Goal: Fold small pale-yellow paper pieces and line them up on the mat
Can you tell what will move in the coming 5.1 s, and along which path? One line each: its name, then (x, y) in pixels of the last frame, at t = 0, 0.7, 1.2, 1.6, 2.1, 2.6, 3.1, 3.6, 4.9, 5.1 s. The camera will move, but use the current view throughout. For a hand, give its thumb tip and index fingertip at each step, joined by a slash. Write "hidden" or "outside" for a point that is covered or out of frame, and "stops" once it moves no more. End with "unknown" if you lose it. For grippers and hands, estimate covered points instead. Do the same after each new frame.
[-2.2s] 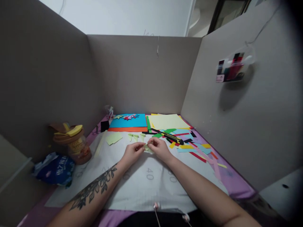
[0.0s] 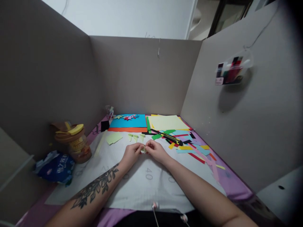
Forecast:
left hand: (143, 146)/(145, 149) (145, 149)/(146, 152) (145, 147)/(145, 151) (145, 148)/(145, 149) (143, 146)/(143, 149) (143, 146)/(143, 149) (146, 152)/(145, 145) (142, 143)/(141, 147) (144, 148)/(142, 145) (145, 150)/(143, 147)
right hand: (145, 147)/(146, 148) (147, 147)/(147, 149) (148, 147)/(147, 148) (147, 146)/(148, 147) (147, 147)/(146, 144) (147, 146)/(146, 144) (148, 145)/(150, 143) (149, 143)/(152, 143) (146, 146)/(146, 148) (146, 148)/(148, 150)

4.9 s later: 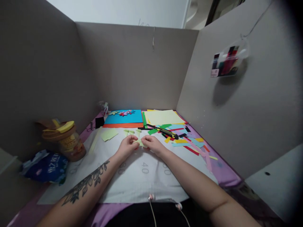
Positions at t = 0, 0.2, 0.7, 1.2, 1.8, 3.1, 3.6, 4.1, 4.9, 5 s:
folded pale-yellow paper piece: (140, 143) (142, 146) (141, 147) (139, 148) (144, 133) (144, 132) (144, 132) (144, 132) hidden hidden
pale-yellow paper square: hidden hidden hidden hidden hidden hidden hidden (113, 126) (137, 138) (137, 138)
pale-yellow paper square: (110, 134) (110, 134) (110, 134) (110, 134) (110, 134) (111, 134) (112, 133) (112, 126) (135, 139) (134, 139)
left hand: (139, 144)/(138, 141) (140, 145)/(138, 142) (133, 139)/(134, 132) (138, 146)/(138, 140) (127, 134)/(126, 131) (109, 137)/(110, 138) (114, 135)/(109, 133) (110, 128)/(110, 131) (130, 138)/(130, 140) (130, 138)/(130, 139)
right hand: (141, 141)/(142, 143) (142, 143)/(143, 145) (144, 145)/(145, 146) (142, 144)/(143, 146) (148, 131)/(147, 133) (146, 135)/(142, 131) (137, 145)/(133, 143) (137, 145)/(134, 145) (142, 134)/(142, 137) (141, 135)/(142, 138)

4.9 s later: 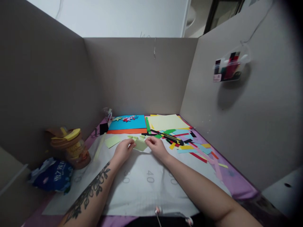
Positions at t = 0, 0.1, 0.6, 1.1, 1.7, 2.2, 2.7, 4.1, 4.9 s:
pale-yellow paper square: (141, 144) (141, 144) (146, 137) (141, 141) (140, 146) (138, 144) (141, 143) stops
pale-yellow paper square: (139, 145) (138, 145) (135, 140) (125, 141) (113, 141) stops
left hand: (135, 144)/(134, 146) (134, 144)/(134, 146) (128, 142)/(130, 142) (123, 141)/(125, 138) (136, 146)/(135, 142) (136, 148)/(135, 141) (138, 142)/(137, 139) (140, 146)/(134, 148) (140, 146)/(137, 143)
right hand: (146, 141)/(146, 143) (146, 142)/(146, 145) (154, 136)/(153, 138) (149, 141)/(148, 142) (149, 144)/(144, 141) (146, 146)/(143, 147) (145, 144)/(149, 146) (146, 142)/(149, 144) (145, 143)/(149, 141)

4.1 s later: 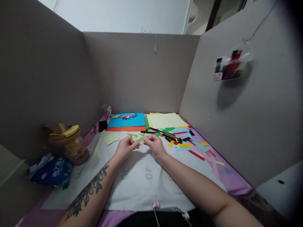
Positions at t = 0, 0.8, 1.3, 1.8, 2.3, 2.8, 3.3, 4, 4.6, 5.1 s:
left hand: (139, 143)/(133, 146) (139, 144)/(136, 140) (141, 147)/(140, 144) (142, 149)/(140, 148) (143, 147)/(140, 150) (143, 148)/(140, 151) (140, 148)/(140, 148) (140, 144)/(138, 143) stops
right hand: (144, 139)/(147, 142) (144, 140)/(148, 139) (142, 142)/(145, 142) (143, 141)/(145, 143) (144, 142)/(145, 143) (144, 142)/(145, 144) (145, 142)/(147, 137) (146, 139)/(150, 135) (145, 139)/(150, 134) (141, 143)/(146, 135)

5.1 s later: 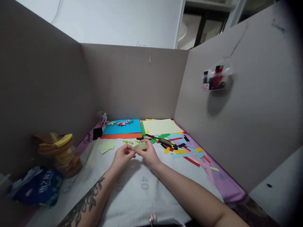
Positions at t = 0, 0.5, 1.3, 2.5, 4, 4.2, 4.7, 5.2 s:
pale-yellow paper square: (140, 147) (138, 145) (139, 151) (140, 156) (141, 157) (141, 158) (141, 156) (140, 155)
left hand: (136, 151)/(133, 151) (135, 149)/(131, 148) (135, 152)/(135, 147) (139, 167)/(142, 169) (139, 167)/(140, 168) (138, 166)/(140, 170) (134, 163)/(141, 164) (136, 164)/(141, 165)
right hand: (137, 150)/(142, 142) (145, 144)/(146, 142) (143, 152)/(142, 153) (145, 158)/(144, 160) (142, 159)/(143, 155) (146, 155)/(146, 153) (149, 162)/(143, 166) (143, 157)/(142, 158)

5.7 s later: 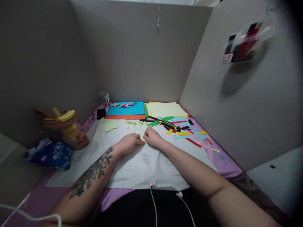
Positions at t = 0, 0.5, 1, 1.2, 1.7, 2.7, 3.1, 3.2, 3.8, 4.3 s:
left hand: (141, 144)/(145, 145) (139, 144)/(144, 146) (138, 140)/(143, 141) (140, 140)/(142, 142) (139, 137)/(140, 139) (139, 137)/(139, 139) (135, 130)/(137, 131) (135, 131)/(137, 131) (137, 131)/(139, 133) (139, 134)/(137, 132)
right hand: (145, 135)/(145, 137) (149, 135)/(151, 132) (151, 142)/(144, 144) (150, 142)/(143, 144) (150, 144)/(143, 144) (148, 144)/(142, 144) (139, 143)/(136, 138) (141, 140)/(137, 135) (150, 137)/(144, 139) (143, 132)/(141, 127)

